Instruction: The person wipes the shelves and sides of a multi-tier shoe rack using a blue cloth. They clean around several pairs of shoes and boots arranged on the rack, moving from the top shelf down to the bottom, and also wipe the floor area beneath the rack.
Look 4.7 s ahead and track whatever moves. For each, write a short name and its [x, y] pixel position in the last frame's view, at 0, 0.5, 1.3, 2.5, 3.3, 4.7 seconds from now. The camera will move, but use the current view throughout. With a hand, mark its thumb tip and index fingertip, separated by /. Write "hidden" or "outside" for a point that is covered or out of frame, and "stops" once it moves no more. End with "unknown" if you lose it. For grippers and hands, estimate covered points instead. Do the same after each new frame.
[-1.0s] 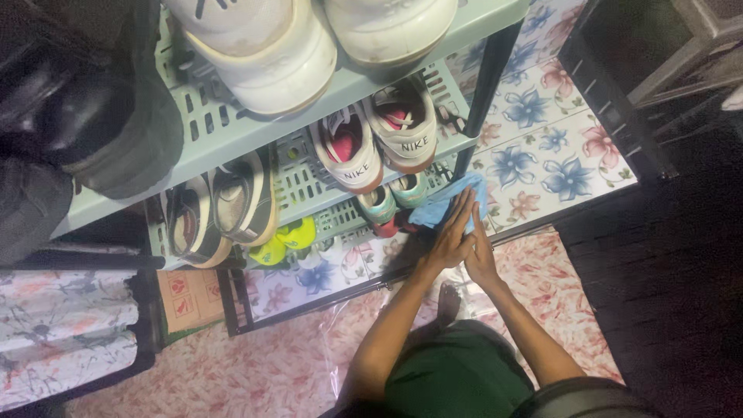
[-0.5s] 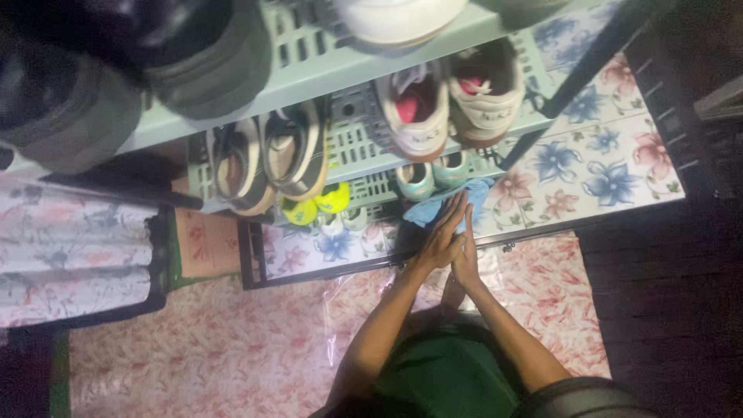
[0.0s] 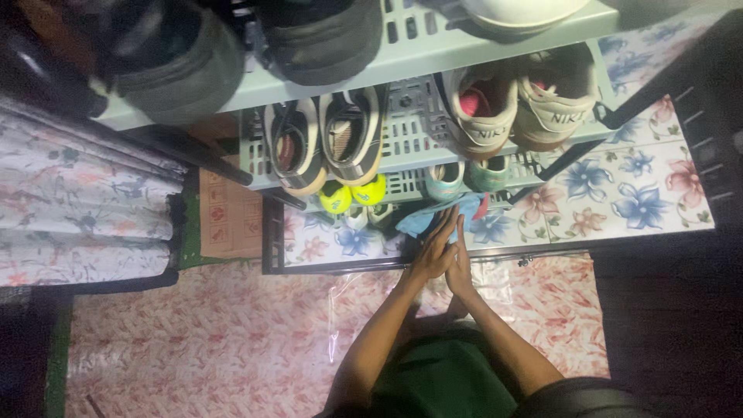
blue cloth: [439, 216] [415, 214] [421, 216] [299, 236] [419, 247] [529, 279]
left hand: [456, 247]/[455, 206] [438, 240]/[411, 198] [447, 237]/[427, 195] [314, 247]/[292, 231] [405, 267]/[385, 226] [405, 267]/[350, 215]
right hand: [450, 245]/[463, 217] [433, 239]/[444, 214] [440, 239]/[448, 215] [316, 259]/[305, 228] [445, 246]/[428, 221] [591, 214]/[646, 170]

